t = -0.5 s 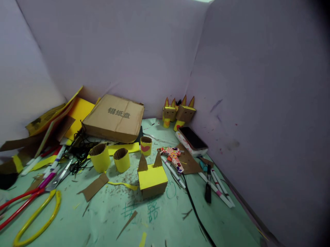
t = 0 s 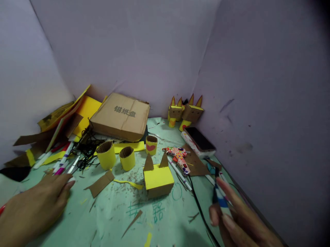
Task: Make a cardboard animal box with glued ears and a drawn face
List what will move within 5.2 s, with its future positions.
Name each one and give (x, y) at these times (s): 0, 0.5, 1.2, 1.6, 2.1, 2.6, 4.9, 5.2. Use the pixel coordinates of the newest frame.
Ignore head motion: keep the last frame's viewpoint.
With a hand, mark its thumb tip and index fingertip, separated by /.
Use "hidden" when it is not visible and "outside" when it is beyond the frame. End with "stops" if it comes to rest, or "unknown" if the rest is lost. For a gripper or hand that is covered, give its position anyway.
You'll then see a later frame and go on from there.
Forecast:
cardboard animal box with ears and yellow top: (158, 180) (158, 180) (164, 169) (162, 175) (160, 177) (160, 174) (162, 175) (162, 175)
white marker with blue tip: hidden (230, 179) (190, 164) (185, 172) (183, 177) (184, 174) hidden (194, 178)

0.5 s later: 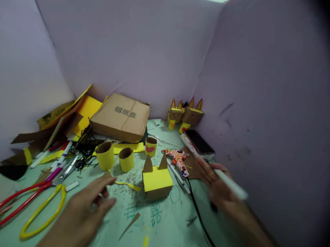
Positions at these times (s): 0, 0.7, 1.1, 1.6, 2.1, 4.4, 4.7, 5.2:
cardboard animal box with ears and yellow top: (157, 183) (163, 172) (160, 178) (158, 179) (159, 176) (161, 178) stops
white marker with blue tip: (229, 183) (189, 167) (184, 175) (181, 180) (183, 177) hidden (193, 182) (186, 186)
white marker cap: (72, 186) (72, 186) (72, 186) (72, 186) (72, 186) hidden (75, 186) (146, 194)
left hand: (110, 195)/(112, 180) (157, 173)/(159, 163) (156, 180)/(160, 164) (152, 174)/(153, 162) (150, 173)/(148, 162) (77, 194)/(89, 188) (66, 190)/(77, 188) (148, 197)/(153, 201)
right hand: (207, 187)/(210, 168) (175, 161)/(183, 159) (171, 170)/(178, 168) (165, 175)/(177, 172) (167, 172)/(178, 170) unknown

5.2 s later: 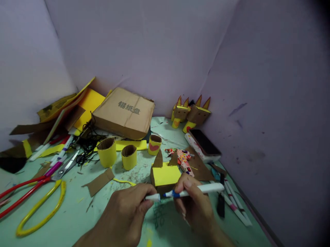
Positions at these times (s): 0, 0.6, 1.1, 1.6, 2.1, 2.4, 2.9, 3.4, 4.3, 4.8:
cardboard animal box with ears and yellow top: (166, 177) (166, 177) (168, 177) (170, 183) (169, 178) (170, 177) (170, 177) (169, 179) stops
white marker with blue tip: (195, 190) (199, 173) (194, 173) (218, 182) (201, 185) (201, 187) (200, 182) (203, 192) (202, 184) (202, 184)
white marker cap: (153, 198) (138, 196) hidden hidden hidden hidden hidden hidden hidden hidden
left hand: (153, 199)/(158, 204) (136, 193)/(140, 190) (167, 181)/(164, 164) (169, 185)/(170, 171) (170, 186)/(168, 169) (171, 180)/(169, 168) (170, 181)/(169, 168) (168, 190)/(169, 168) (168, 190)/(168, 172) (167, 192)/(171, 168)
right hand: (184, 179)/(176, 194) (183, 179)/(187, 155) (178, 175)/(179, 161) (198, 176)/(190, 172) (182, 177)/(174, 173) (182, 179)/(175, 172) (180, 171)/(175, 174) (177, 176)/(176, 181) (180, 173)/(179, 185) (178, 175)/(178, 186)

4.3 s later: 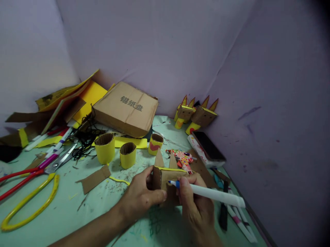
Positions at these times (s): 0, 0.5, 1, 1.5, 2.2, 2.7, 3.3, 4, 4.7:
white marker with blue tip: (207, 193) (206, 193) (206, 192) (205, 192) (202, 191) (204, 188) (233, 208) (209, 199) (206, 199)
left hand: (168, 195)/(169, 175) (166, 197)/(173, 171) (167, 197)/(172, 169) (167, 197)/(171, 168) (167, 198)/(173, 171) (167, 196)/(172, 169) (167, 196)/(170, 172) (167, 196)/(170, 173) (167, 197)/(171, 169)
right hand: (183, 177)/(180, 191) (180, 179)/(179, 191) (180, 178)/(179, 191) (180, 178)/(179, 190) (177, 179)/(176, 192) (179, 177)/(178, 189) (205, 182)/(200, 188) (183, 184)/(180, 193) (179, 183)/(175, 188)

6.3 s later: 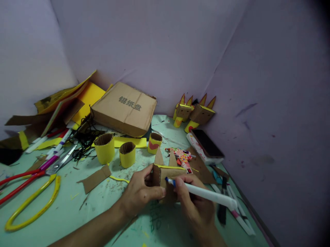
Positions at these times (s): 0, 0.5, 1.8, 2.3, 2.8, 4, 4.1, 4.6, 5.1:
white marker with blue tip: (203, 193) (203, 192) (202, 193) (202, 192) (203, 191) (202, 190) (202, 188) (198, 188) (200, 186)
left hand: (166, 193)/(170, 168) (166, 193)/(169, 169) (166, 193)/(169, 168) (166, 193)/(169, 168) (166, 193)/(168, 171) (168, 186)/(168, 170) stops
right hand: (177, 180)/(173, 186) (178, 178)/(173, 185) (177, 179)/(172, 185) (177, 179)/(172, 186) (178, 177)/(174, 183) (180, 177)/(174, 182) (179, 176)/(174, 182) (175, 175)/(171, 181) (178, 172)/(174, 180)

